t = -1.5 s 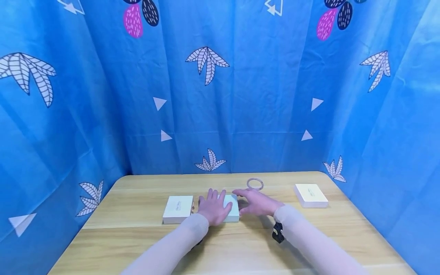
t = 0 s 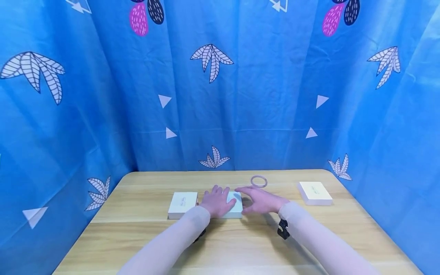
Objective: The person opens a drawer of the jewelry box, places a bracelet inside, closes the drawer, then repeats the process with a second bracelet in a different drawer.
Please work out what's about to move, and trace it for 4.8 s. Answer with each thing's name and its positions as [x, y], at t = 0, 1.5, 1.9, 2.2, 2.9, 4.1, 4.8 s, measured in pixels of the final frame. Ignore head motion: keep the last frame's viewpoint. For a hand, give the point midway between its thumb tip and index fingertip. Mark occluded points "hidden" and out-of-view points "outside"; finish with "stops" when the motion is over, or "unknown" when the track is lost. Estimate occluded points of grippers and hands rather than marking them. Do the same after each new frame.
mint green jewelry box: [230, 205] [229, 204] [228, 204] [226, 204] [216, 204] [213, 205] [212, 205]
left hand: [229, 193] [224, 202] [223, 202] [221, 200] [211, 202] [208, 203] [214, 195]
right hand: [235, 201] [235, 203] [233, 202] [231, 201] [220, 203] stops

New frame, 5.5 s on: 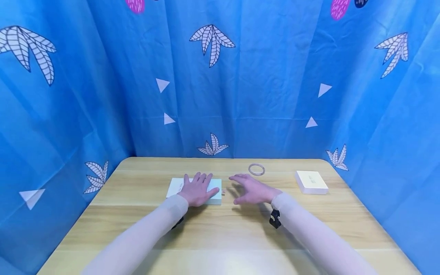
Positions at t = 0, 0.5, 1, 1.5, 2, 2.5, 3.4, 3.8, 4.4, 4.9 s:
right hand: [228, 191] [242, 188] [259, 186] [276, 182] [288, 181] [299, 180] [304, 179] [304, 180] [301, 180] [297, 180]

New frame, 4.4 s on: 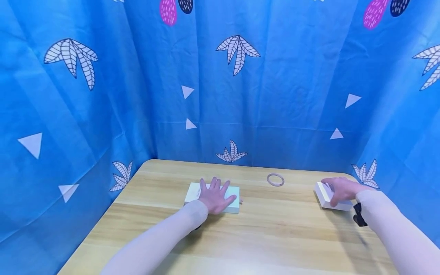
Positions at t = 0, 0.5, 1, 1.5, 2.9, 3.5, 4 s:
cream jewelry box with drawer: [334, 196] [329, 196] [323, 195] [312, 196] [291, 198] [280, 199] [275, 199]
right hand: [324, 195] [320, 194] [312, 194] [301, 195] [281, 196] [270, 197] [265, 197]

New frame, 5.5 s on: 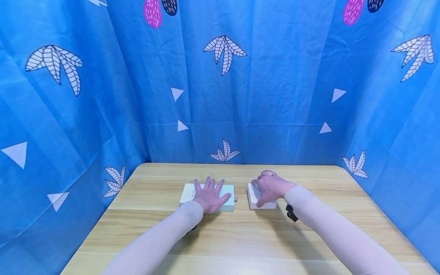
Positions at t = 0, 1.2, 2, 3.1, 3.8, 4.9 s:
right hand: [252, 196] [254, 199] [258, 198] [277, 197] [282, 197] [275, 198]

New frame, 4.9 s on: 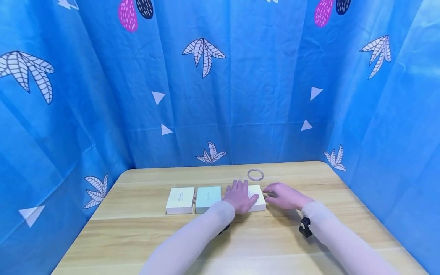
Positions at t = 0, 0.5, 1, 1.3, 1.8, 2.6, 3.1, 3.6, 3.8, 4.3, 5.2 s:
right hand: [261, 196] [259, 197] [261, 198] [262, 198] [265, 197] [275, 195] [278, 196] [279, 196] [279, 195] [278, 188] [260, 176]

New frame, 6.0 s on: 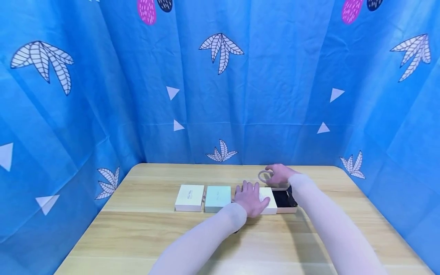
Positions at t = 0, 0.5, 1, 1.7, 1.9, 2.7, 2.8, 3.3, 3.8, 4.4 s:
pale purple bracelet: [266, 176] [266, 176] [265, 176] [265, 177] [265, 177] [273, 178] [275, 178] [279, 184] [284, 189] [284, 196]
right hand: [263, 177] [261, 177] [260, 177] [258, 175] [259, 175] [266, 178] [267, 179] [273, 185] [279, 190] [279, 196]

